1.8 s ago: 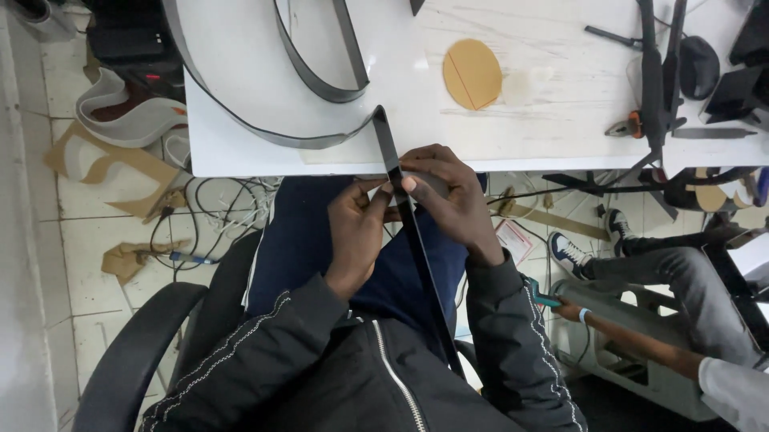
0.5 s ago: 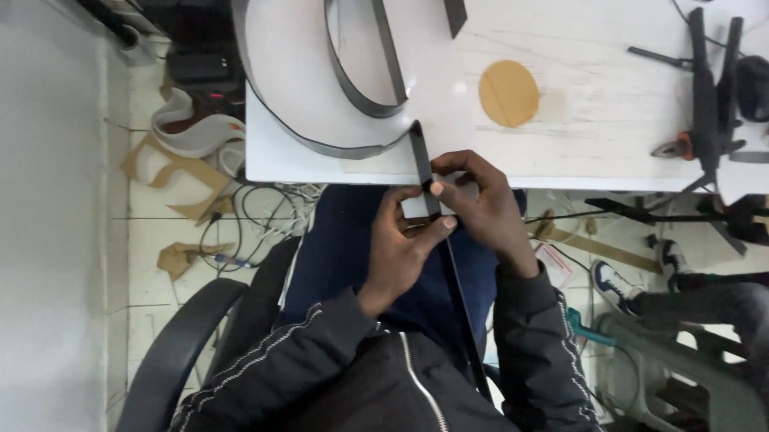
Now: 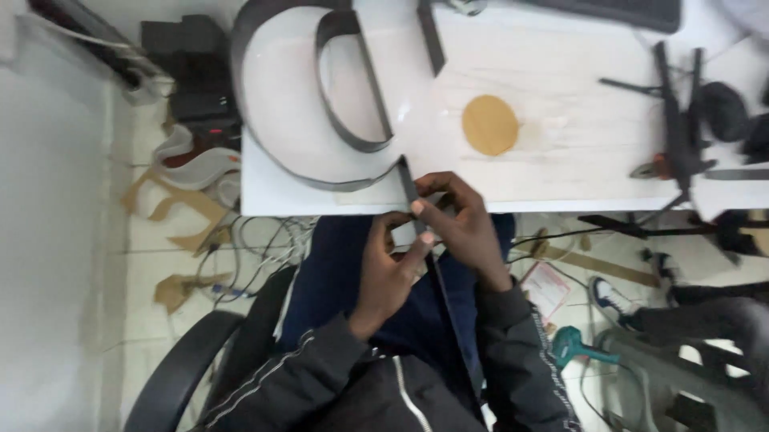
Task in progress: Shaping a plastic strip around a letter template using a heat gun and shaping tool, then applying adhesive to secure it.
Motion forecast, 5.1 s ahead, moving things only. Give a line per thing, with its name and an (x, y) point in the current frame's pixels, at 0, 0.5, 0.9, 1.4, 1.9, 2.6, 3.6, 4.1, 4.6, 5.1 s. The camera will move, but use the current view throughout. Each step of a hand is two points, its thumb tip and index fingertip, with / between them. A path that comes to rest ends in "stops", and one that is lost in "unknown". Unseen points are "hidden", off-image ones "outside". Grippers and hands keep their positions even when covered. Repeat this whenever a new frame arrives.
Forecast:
white letter template with black plastic edging strip: (379, 130) (377, 127) (377, 124) (381, 126) (376, 123) (392, 116) (388, 119) stops
small white glue bottle: hidden (662, 185) (662, 185) (662, 185) (662, 185) (662, 185) (505, 212) (489, 215) (517, 197) (598, 116)
left hand: (427, 233)/(405, 214) (429, 230)/(410, 221) (430, 232)/(410, 224) (429, 228)/(408, 223) (433, 230)/(414, 227) (427, 232)/(403, 218) (428, 230)/(404, 219) (433, 229)/(408, 218) stops
right hand: (413, 205)/(419, 183) (412, 203)/(418, 185) (415, 202)/(420, 187) (426, 193)/(424, 193) (431, 191)/(425, 194) (443, 209)/(441, 204) (549, 213)/(485, 211) (499, 183)/(483, 214) (563, 188)/(511, 187) (631, 135)/(685, 126)

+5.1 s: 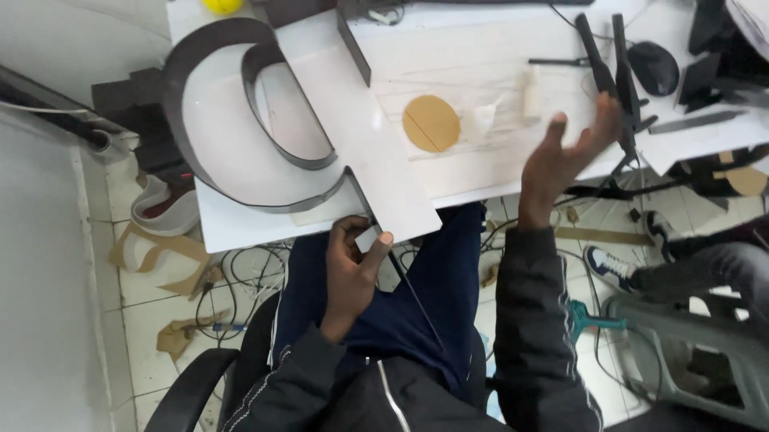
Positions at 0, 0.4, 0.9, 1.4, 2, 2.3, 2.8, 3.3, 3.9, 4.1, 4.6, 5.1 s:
white letter template with black plastic edging strip: (324, 138) (331, 132) (339, 138) (336, 136) (333, 129) (310, 151) (261, 150) (256, 155) (272, 142) (271, 140) (283, 137) (283, 137)
black hair straightener (heated shaping tool): (613, 78) (613, 78) (613, 78) (613, 78) (613, 78) (613, 78) (613, 78) (613, 78) (613, 78) (613, 78) (613, 78) (597, 133)
left hand: (386, 234)/(366, 224) (386, 237)/(363, 229) (378, 235)/(369, 229) (377, 236)/(369, 231) (295, 222)/(308, 207) (324, 257)/(332, 242) (305, 232)/(308, 208) (311, 216)/(307, 203) (383, 188)/(386, 185) (441, 200)/(442, 189) (498, 270)/(499, 257) (512, 251)/(506, 222)
right hand: (559, 111)/(606, 94) (357, 207)/(361, 190) (356, 196)/(357, 178) (357, 199)/(356, 177) (368, 223)/(356, 186) (390, 220)/(369, 198) (410, 182)/(390, 160) (420, 182)/(411, 163) (457, 187)/(470, 160) (519, 181)/(533, 160) (566, 218)/(603, 210) (553, 231)/(548, 218)

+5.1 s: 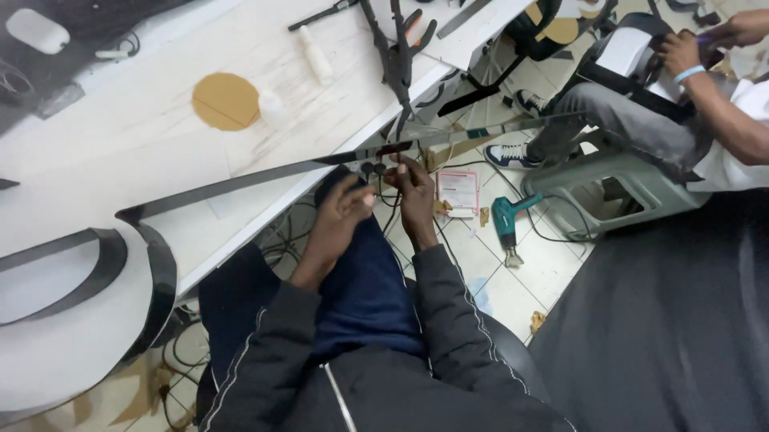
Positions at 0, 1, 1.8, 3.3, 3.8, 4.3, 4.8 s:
black hair straightener (heated shaping tool): (392, 58) (388, 98) (427, 217) (255, 206) (307, 211) (352, 167) (262, 169)
left hand: (369, 203)/(357, 178) (377, 195)/(366, 177) (377, 231)/(367, 203) (235, 207)/(239, 171) (236, 258)/(231, 185) (170, 220)/(188, 202) (170, 231)/(189, 201)
right hand: (403, 163)/(395, 154) (400, 186)/(407, 163) (462, 265)/(449, 266) (269, 248)/(259, 207) (286, 268)/(275, 208) (271, 229)/(285, 147) (164, 213)/(174, 180)

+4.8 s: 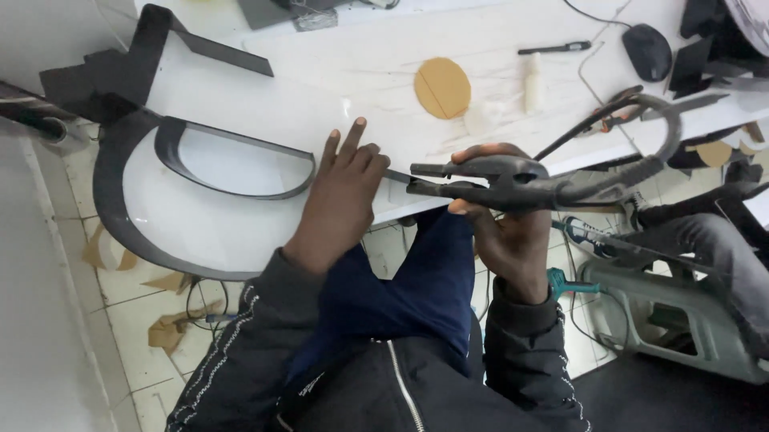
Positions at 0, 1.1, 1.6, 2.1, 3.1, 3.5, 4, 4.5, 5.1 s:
white letter template with black plastic edging strip: (267, 138) (266, 149) (274, 156) (270, 158) (261, 172) stops
black hair straightener (heated shaping tool): (499, 186) (475, 182) (502, 160) (521, 154) (484, 168) (489, 171) (480, 169) stops
left hand: (358, 183)/(387, 166) (366, 178)/(364, 179) (366, 174)/(384, 165) (373, 168)/(393, 159) (373, 167)/(389, 159) (375, 163)/(390, 154) (374, 162)/(388, 152) (371, 164)/(386, 156) (417, 196)/(413, 159)
right hand: (447, 201)/(461, 174) (437, 200)/(439, 196) (456, 185)/(474, 142) (469, 177)/(480, 148) (431, 189)/(453, 146) (435, 192)/(462, 143) (432, 200)/(455, 147) (430, 192)/(454, 142) (426, 191)/(458, 145)

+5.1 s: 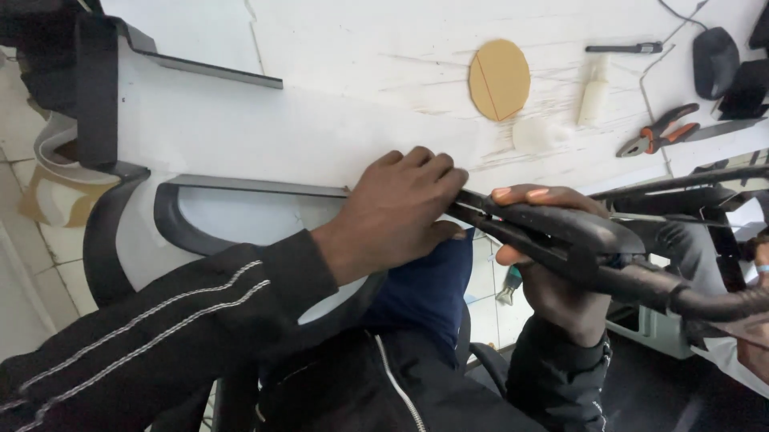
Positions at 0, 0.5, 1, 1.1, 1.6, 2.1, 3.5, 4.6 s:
black hair straightener (heated shaping tool): (559, 240) (559, 245) (560, 239) (561, 241) (558, 235) (561, 240) (561, 240) (545, 213)
left hand: (456, 233)/(456, 186) (468, 213)/(446, 202) (426, 232)/(449, 190) (408, 214)/(430, 191) (401, 215)/(422, 198) (402, 216)/(423, 194) (403, 216)/(423, 197) (409, 208)/(431, 180)
right hand: (485, 253)/(529, 200) (482, 261)/(523, 201) (482, 247)/(527, 201) (484, 247)/(534, 203) (484, 250)/(523, 199) (492, 266)/(525, 205) (483, 250)/(528, 204) (482, 234)/(505, 207)

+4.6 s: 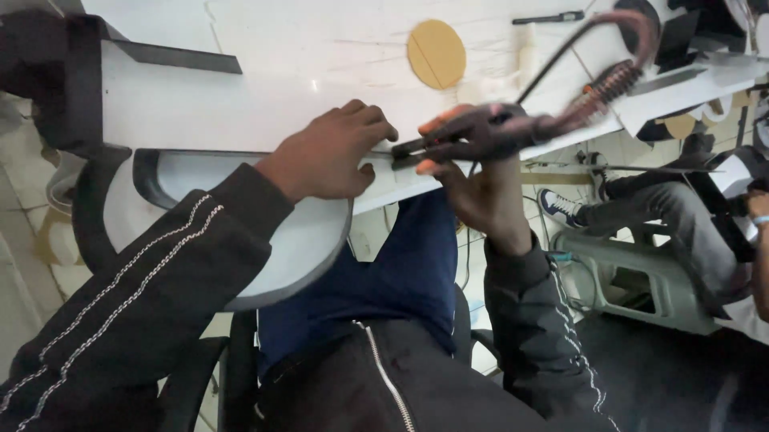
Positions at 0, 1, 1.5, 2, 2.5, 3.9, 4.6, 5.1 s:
black hair straightener (heated shaping tool): (471, 136) (462, 128) (465, 123) (457, 126) stops
right hand: (422, 166)/(436, 136) (414, 171)/(437, 130) (417, 164)/(436, 137) (416, 163)/(437, 118) (417, 165)/(441, 114) (417, 156)/(438, 107) stops

